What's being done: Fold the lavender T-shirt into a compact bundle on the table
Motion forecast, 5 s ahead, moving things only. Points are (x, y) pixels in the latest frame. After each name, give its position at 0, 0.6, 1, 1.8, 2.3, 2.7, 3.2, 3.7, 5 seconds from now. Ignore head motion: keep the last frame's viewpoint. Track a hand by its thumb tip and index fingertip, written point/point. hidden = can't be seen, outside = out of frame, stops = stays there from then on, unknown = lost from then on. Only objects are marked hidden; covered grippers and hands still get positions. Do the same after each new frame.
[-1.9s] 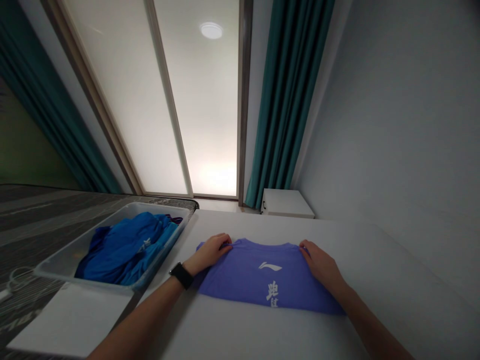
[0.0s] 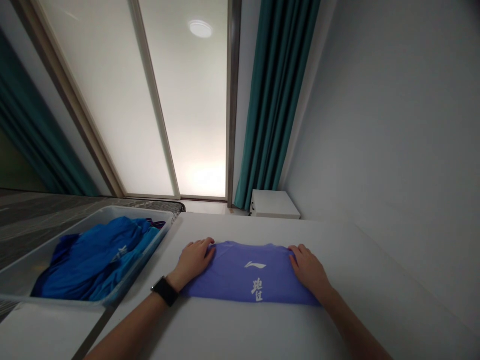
left hand: (214, 249)/(214, 245) (215, 245)/(217, 242) (212, 246)/(220, 247) (221, 246)/(225, 240) (215, 249)/(217, 249) (213, 248)/(215, 247) (210, 248)/(219, 247) (203, 249)/(205, 255) (216, 242)/(218, 239)
right hand: (293, 255)/(289, 250) (292, 252)/(285, 243) (295, 254)/(287, 251) (287, 253)/(283, 247) (292, 253)/(288, 252) (298, 256)/(290, 252) (300, 259)/(292, 254) (309, 269)/(307, 271) (286, 246)/(282, 239)

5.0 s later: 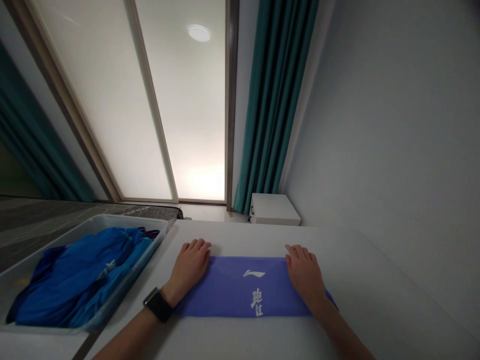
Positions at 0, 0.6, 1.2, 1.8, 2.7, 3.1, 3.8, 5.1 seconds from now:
left hand: (212, 253)/(214, 249) (223, 274)/(226, 256) (243, 290)/(247, 264) (225, 288)/(227, 262) (253, 292)/(252, 265) (209, 278)/(210, 258) (176, 265)/(184, 256) (171, 286)/(178, 278)
right hand: (287, 257)/(283, 248) (277, 269)/(278, 253) (267, 270)/(266, 251) (282, 268)/(281, 252) (256, 287)/(253, 264) (255, 287)/(254, 265) (255, 284)/(256, 263) (185, 301)/(188, 277)

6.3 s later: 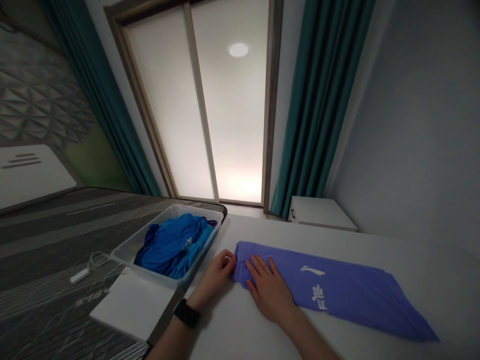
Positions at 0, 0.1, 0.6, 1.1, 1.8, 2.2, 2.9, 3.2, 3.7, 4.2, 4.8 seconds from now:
left hand: (238, 260)/(235, 264) (238, 260)/(234, 263) (235, 266)/(234, 266) (236, 265)/(233, 264) (234, 274)/(232, 281) (231, 275)/(232, 280) (268, 271)/(266, 251) (258, 270)/(259, 250) (247, 257)/(247, 243) (246, 254)/(247, 243) (300, 269)/(295, 249)

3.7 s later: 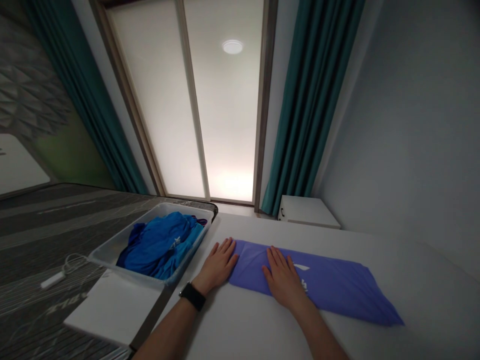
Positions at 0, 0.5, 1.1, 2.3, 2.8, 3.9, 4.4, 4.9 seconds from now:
lavender T-shirt: (297, 279) (297, 279) (297, 279) (297, 279) (303, 276) (290, 273) (286, 272) (291, 275)
left hand: (237, 255)/(237, 242) (235, 252)/(236, 241) (287, 266)/(283, 246) unknown
right hand: (265, 267)/(268, 250) (306, 272)/(305, 256) (309, 273)/(308, 256) (330, 277)/(325, 260) (358, 267)/(347, 266) (330, 261)/(332, 268) (332, 260)/(331, 266) (346, 261)/(342, 264)

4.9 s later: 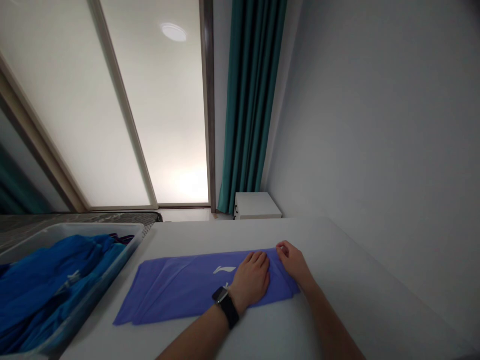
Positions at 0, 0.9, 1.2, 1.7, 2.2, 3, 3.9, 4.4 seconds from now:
lavender T-shirt: (220, 282) (217, 284) (222, 283) (221, 282) (221, 280) (222, 281) (222, 279) (229, 278)
left hand: (270, 273)/(272, 260) (264, 265)/(264, 252) (239, 248)/(239, 251) (241, 252)/(240, 254) (240, 251)/(240, 254) (259, 282)/(263, 259) (201, 292)/(215, 265) (211, 299)/(217, 269)
right hand: (278, 248)/(275, 251) (285, 276)/(287, 286) (285, 265)/(285, 271) (266, 249)/(267, 253) (269, 247)/(268, 251) (272, 252)/(266, 247) (260, 269)/(259, 254) (259, 255)/(253, 243)

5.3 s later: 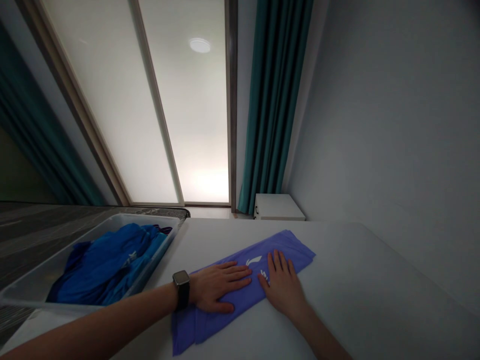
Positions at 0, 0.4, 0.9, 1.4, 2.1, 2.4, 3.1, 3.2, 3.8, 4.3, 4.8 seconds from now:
lavender T-shirt: (256, 271) (258, 270) (262, 268) (264, 271) (264, 270) (264, 270) (264, 270) (264, 270) (264, 270) (264, 270) (266, 274)
left hand: (233, 316)/(255, 283) (257, 319)/(263, 282) (258, 306)/(264, 275) (261, 314)/(263, 281) unknown
right hand: (260, 274)/(270, 255) (262, 271)/(261, 248) (263, 254)/(265, 240) (257, 247)/(260, 232) (238, 246)/(240, 232) (240, 240)/(240, 229) (266, 291)/(261, 266) (269, 304)/(266, 274) (273, 327)/(267, 287) outside outside

